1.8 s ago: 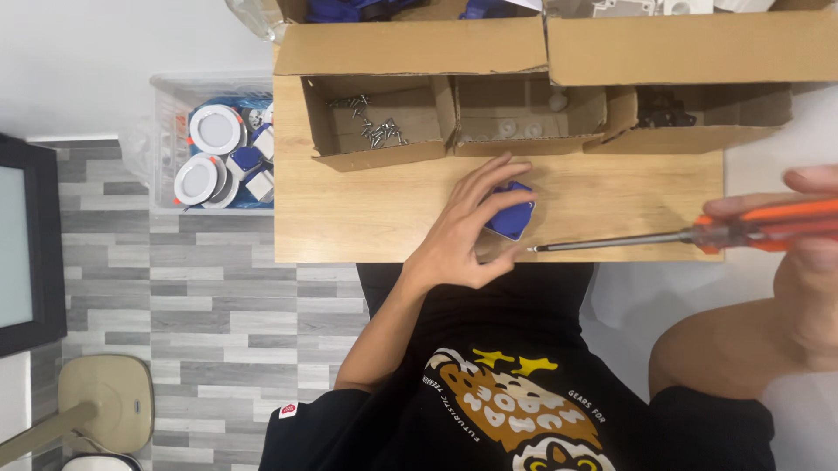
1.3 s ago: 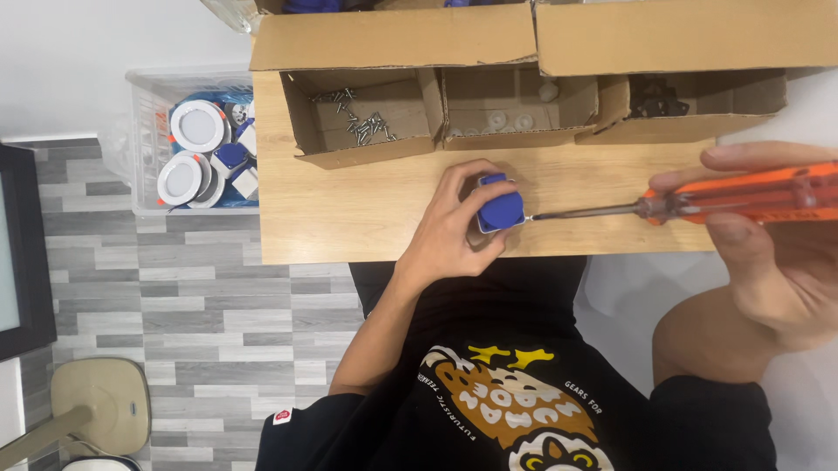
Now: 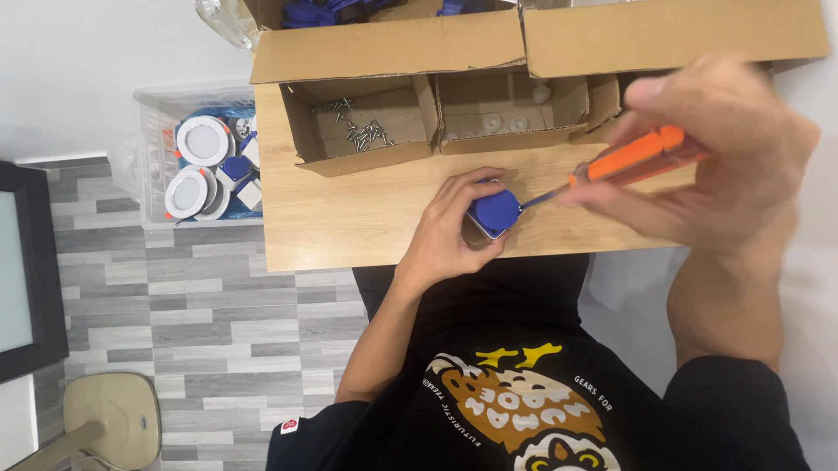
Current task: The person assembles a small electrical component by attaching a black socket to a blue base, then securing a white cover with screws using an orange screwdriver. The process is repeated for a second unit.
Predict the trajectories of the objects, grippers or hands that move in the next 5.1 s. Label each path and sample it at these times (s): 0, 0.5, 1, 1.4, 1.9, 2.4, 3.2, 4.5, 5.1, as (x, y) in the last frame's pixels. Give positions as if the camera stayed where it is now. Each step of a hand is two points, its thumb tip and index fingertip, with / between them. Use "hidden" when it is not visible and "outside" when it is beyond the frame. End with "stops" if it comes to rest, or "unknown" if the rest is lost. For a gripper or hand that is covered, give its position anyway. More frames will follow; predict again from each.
orange-handled screwdriver: (602, 169) (614, 168) (608, 189) (605, 175) (596, 192) (602, 187) (598, 185) (603, 188) (593, 193)
right hand: (569, 190)/(639, 95) (566, 181)/(647, 99) (642, 205)/(644, 124) (560, 202)/(651, 111) (629, 198)/(644, 129) (544, 186)/(626, 143) (544, 203)/(620, 137) (611, 204)/(634, 130) (558, 226)/(606, 147)

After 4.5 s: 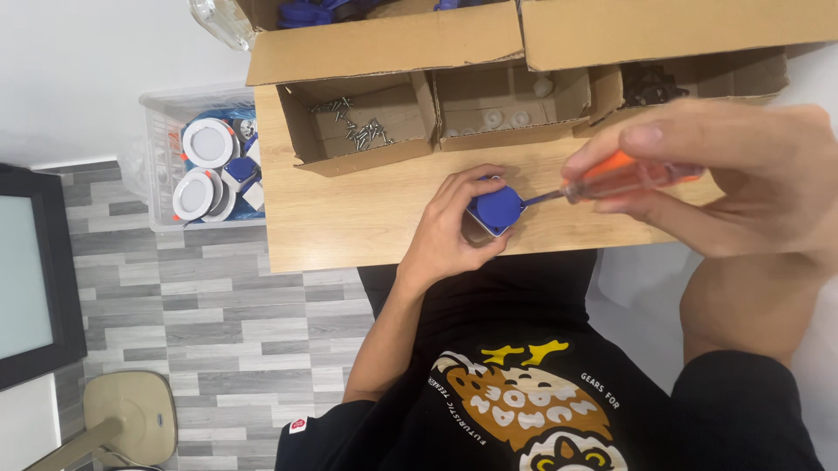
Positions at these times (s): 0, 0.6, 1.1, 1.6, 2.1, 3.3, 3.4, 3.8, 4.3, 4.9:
orange-handled screwdriver: (597, 184) (589, 190) (587, 185) (587, 190) (590, 172) (578, 171) (591, 175) (632, 142) (438, 95) (447, 103)
blue-lidded socket box: (496, 211) (496, 211) (496, 210) (496, 210) (497, 211) (494, 206) (495, 208) (491, 203) (484, 198) (482, 196)
left hand: (513, 231)/(503, 188) (512, 232)/(503, 187) (514, 232)/(503, 188) (514, 232)/(504, 188) (513, 232)/(504, 187) (520, 234)/(498, 184) (519, 234)/(498, 185) (512, 234)/(490, 180) (508, 224)/(485, 174) (505, 218)/(483, 172)
right hand: (607, 201)/(626, 125) (554, 224)/(601, 142) (569, 204)/(601, 150) (618, 194)/(584, 134) (532, 195)/(593, 130) (546, 195)/(618, 98) (563, 198)/(638, 91) (705, 162)/(697, 121) (460, 111)/(474, 81) (460, 110)/(474, 93)

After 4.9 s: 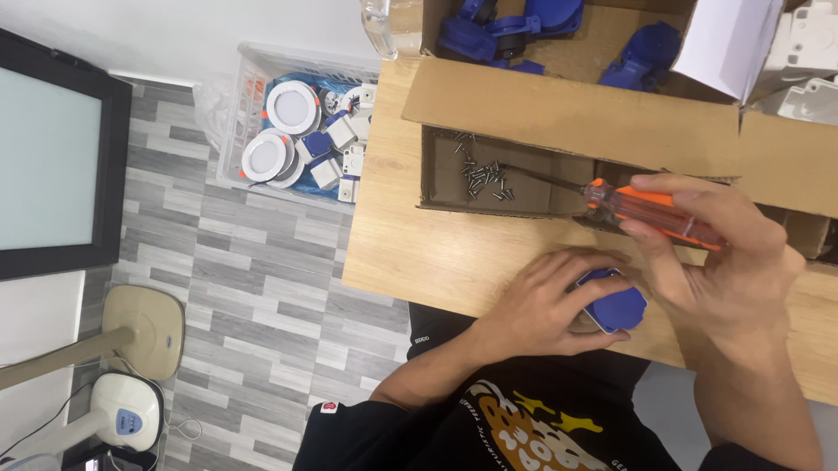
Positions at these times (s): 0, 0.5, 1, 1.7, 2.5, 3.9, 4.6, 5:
orange-handled screwdriver: (615, 200) (688, 224) (772, 346) (775, 373) outside outside outside (824, 427)
blue-lidded socket box: (613, 304) (619, 312) (616, 325) (616, 325) (619, 328) (612, 333) stops
small silver screw: hidden (518, 169) (540, 263) (541, 308) (626, 350) (690, 396) (699, 411) (685, 392)
left hand: (631, 335)/(625, 281) (632, 366)/(629, 287) (525, 289)/(526, 257) (539, 311)/(542, 299) (604, 361)/(635, 329) (614, 366)/(640, 332) stops
right hand: (630, 214)/(655, 203) (730, 256)/(824, 245) outside outside outside (763, 393)/outside (778, 437)/outside (739, 447)/outside

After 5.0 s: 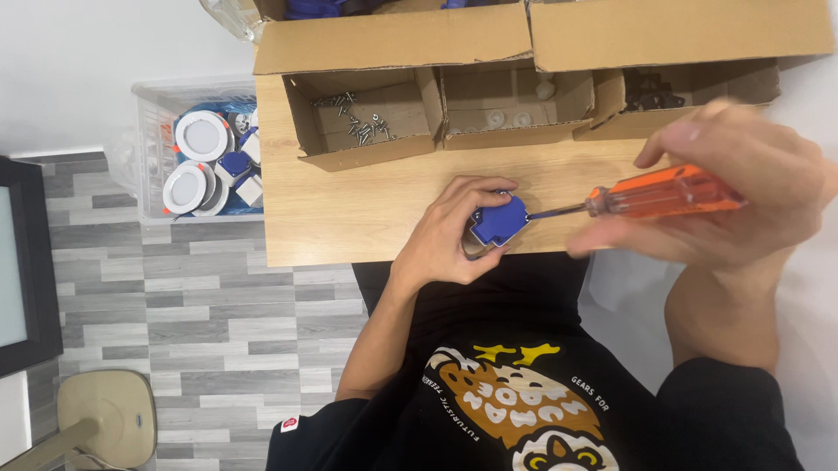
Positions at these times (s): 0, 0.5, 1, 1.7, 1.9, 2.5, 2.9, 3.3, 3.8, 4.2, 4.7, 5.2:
orange-handled screwdriver: (621, 199) (622, 203) (618, 206) (613, 202) (612, 210) (613, 200) (607, 206) (608, 209) (606, 215) (606, 196) (621, 221) (653, 175)
right hand: (579, 247)/(667, 148) (611, 231)/(665, 150) (658, 219)/(679, 150) (608, 240)/(649, 157) (648, 221)/(645, 165) (541, 246)/(657, 175) (618, 222)/(632, 168) (537, 231)/(642, 188) (633, 223)/(636, 175) (548, 219)/(637, 154) (625, 242)/(606, 210) (713, 162)/(677, 169)

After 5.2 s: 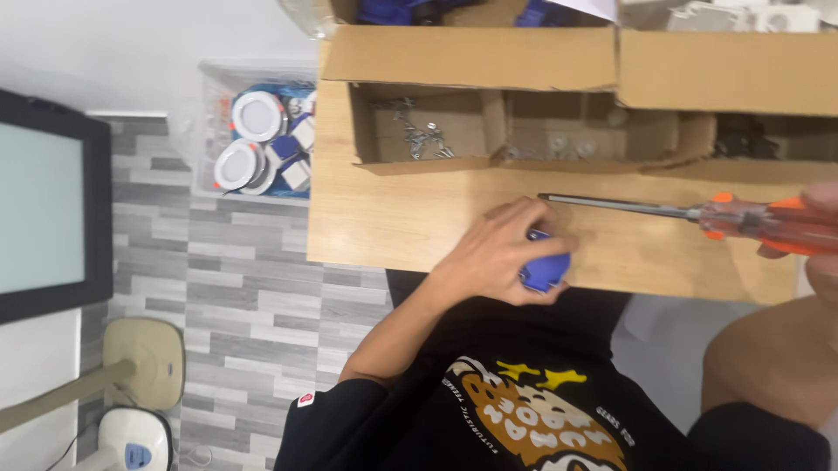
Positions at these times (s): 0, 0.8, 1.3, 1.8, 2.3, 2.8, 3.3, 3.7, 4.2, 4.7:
orange-handled screwdriver: (728, 217) (525, 108) (603, 116) (665, 235) (704, 284) (706, 269) (709, 263) (764, 266) (790, 282) (728, 280)
blue-lidded socket box: (543, 263) (550, 237) (547, 234) (545, 245) (545, 245) (545, 245) (545, 245) (545, 245) (549, 247) (547, 260)
small silver screw: hidden hidden (437, 103) (463, 193) (484, 238) (481, 240) (484, 250) (531, 276) (578, 272) (581, 278)
left hand: (565, 290)/(570, 247) (575, 264)/(567, 203) (558, 275)/(533, 207) (463, 214)/(447, 186) (483, 241)/(478, 236) (483, 249)/(472, 243) (488, 255)/(475, 256) (523, 283)/(516, 286) (556, 294)/(575, 237) (555, 287)/(570, 239)
right hand: (805, 214)/(757, 214) (544, 130)/(579, 89) (656, 141)/(733, 96) (735, 267)/outside (782, 315)/outside (791, 298)/outside (792, 284)/outside outside outside (792, 297)/outside

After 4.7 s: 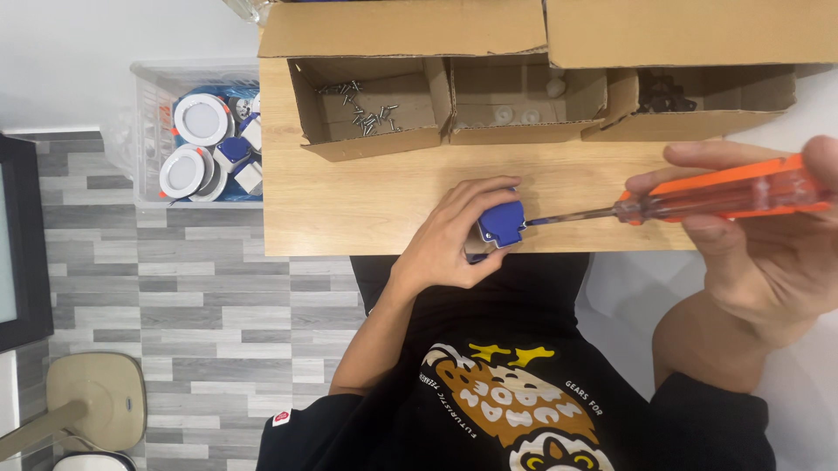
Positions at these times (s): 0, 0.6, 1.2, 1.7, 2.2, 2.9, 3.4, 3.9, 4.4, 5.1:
orange-handled screwdriver: (648, 205) (627, 201) (619, 238) (613, 230) (616, 226) (612, 220) (610, 219) (607, 218) (617, 223) (607, 227)
small silver screw: (522, 224) (526, 225) (522, 226) (524, 228) (525, 228) (529, 227) (530, 228) (531, 229) (538, 230) (542, 231)
right hand: (704, 216)/(809, 151) (583, 202)/(721, 128) (683, 216)/(605, 225) (567, 253)/(656, 205) (581, 238)/(668, 180) (605, 242)/(662, 171) (594, 237)/(654, 167) (563, 229)/(638, 179) (643, 232)/(645, 187) (546, 256)/(622, 194)

